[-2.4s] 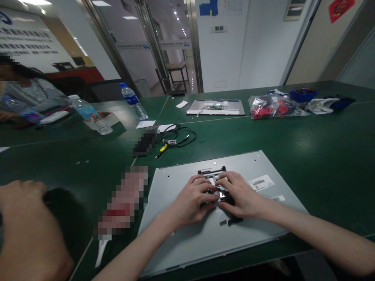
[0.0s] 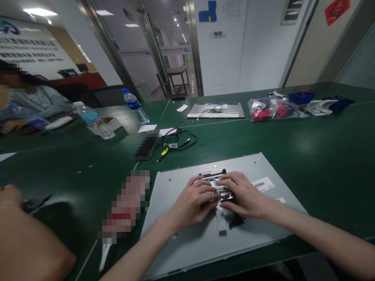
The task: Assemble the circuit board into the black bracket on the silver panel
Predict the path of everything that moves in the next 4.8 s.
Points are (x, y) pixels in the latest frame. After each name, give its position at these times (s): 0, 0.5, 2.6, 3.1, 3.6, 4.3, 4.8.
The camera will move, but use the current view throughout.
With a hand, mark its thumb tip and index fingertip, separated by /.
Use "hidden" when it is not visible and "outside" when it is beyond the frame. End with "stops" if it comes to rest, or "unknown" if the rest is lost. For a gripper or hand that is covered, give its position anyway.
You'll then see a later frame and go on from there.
silver panel with black bracket: (223, 212) (223, 212) outside hidden hidden (256, 196) (221, 209)
circuit board with white ribbon cable: (220, 192) (220, 191) outside stops
left hand: (216, 205)/(222, 199) (209, 197)/(216, 195) (242, 226)/(231, 200) (244, 226)/(231, 200) (245, 228)/(232, 201) (212, 242)/(204, 207) (177, 231)/(167, 218)
right hand: (223, 204)/(218, 187) (256, 203)/(250, 191) (347, 161)/(364, 171) unknown

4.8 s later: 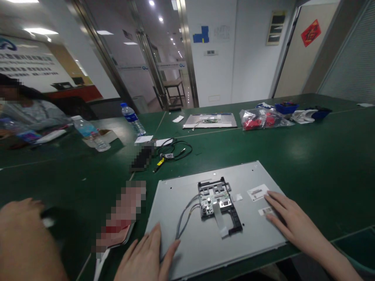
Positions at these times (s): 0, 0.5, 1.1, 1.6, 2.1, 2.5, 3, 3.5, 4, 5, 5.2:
left hand: (176, 242)/(165, 230) (209, 215)/(211, 193) (213, 206)/(211, 202) (213, 205)/(211, 206) (213, 205)/(213, 205) (217, 219)/(215, 207) (218, 217)/(218, 203) (218, 215)/(219, 204) (220, 214)/(220, 203) (216, 217)/(219, 204) (216, 214)/(217, 205)
right hand: (270, 218)/(266, 198) (267, 215)/(263, 196) (242, 197)/(239, 189) (219, 211)/(211, 192) (219, 209)/(209, 189) (219, 211)/(209, 188) (222, 213)/(210, 186) (223, 212)/(212, 187) (219, 215)/(210, 190) stops

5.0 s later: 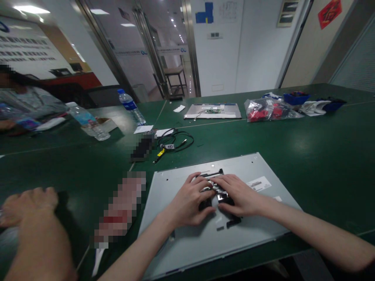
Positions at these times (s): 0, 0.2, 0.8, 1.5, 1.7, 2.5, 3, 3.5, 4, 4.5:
left hand: (215, 210)/(218, 197) (215, 208)/(217, 198) (216, 208)/(217, 197) (215, 208)/(218, 196) (213, 208)/(218, 196) (212, 205)/(217, 197) (212, 196)/(217, 193) (212, 193)/(218, 189) (213, 193)/(218, 187) (214, 196)/(214, 198)
right hand: (221, 207)/(210, 183) (220, 207)/(210, 183) (219, 205)/(218, 204) (219, 208)/(219, 208) (221, 209)/(219, 211) (220, 208)/(216, 207) (220, 221)/(222, 215) (220, 220)/(225, 214) stops

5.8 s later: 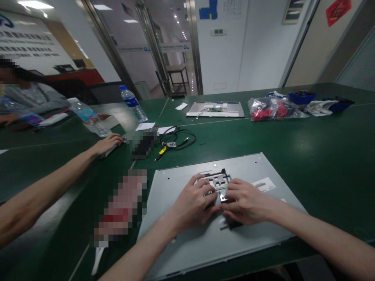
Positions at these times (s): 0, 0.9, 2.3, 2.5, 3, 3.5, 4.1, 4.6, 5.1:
left hand: (221, 206)/(219, 199) (223, 208)/(220, 200) (213, 209)/(220, 200) (213, 209)/(221, 199) (212, 209)/(220, 199) (213, 210)/(221, 199) (214, 207)/(219, 202) stops
right hand: (224, 213)/(224, 211) (220, 215)/(223, 210) (225, 215)/(230, 214) (229, 198)/(224, 187) (233, 206)/(224, 163) (233, 207)/(222, 165) (224, 214)/(220, 212) (227, 201)/(228, 203) (229, 212)/(230, 215)

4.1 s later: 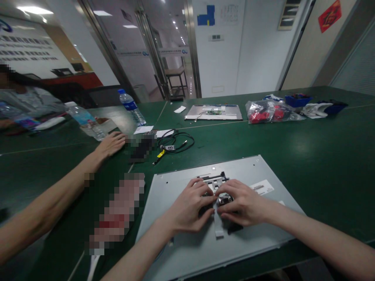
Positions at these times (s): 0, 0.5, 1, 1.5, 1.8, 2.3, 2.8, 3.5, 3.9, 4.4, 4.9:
right hand: (223, 217)/(219, 215) (226, 205)/(226, 207) (228, 216)/(229, 218) (232, 228)/(230, 231) (232, 231)/(232, 233) (229, 230)/(228, 232) (230, 231)/(233, 233) (230, 217)/(230, 220) (229, 214)/(226, 216) (226, 220)/(221, 220) (227, 220)/(223, 220)

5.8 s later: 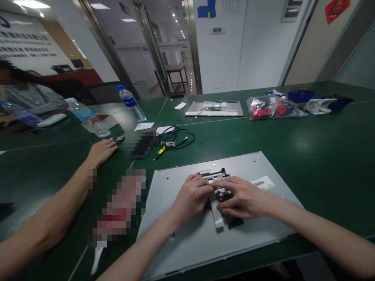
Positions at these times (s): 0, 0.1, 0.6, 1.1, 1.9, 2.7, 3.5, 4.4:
left hand: (210, 191)/(213, 197) (210, 191)/(214, 196) (211, 190)/(213, 195) (210, 190)/(212, 195) (211, 189)/(214, 191) (213, 196)/(215, 196) (215, 205)/(215, 197) (219, 209)/(218, 194)
right hand: (225, 213)/(219, 211) (225, 212)/(218, 210) (224, 213)/(216, 203) (223, 212)/(216, 203) (224, 212)/(215, 202) (224, 210)/(215, 201) (224, 212)/(221, 213) (235, 181)/(236, 182)

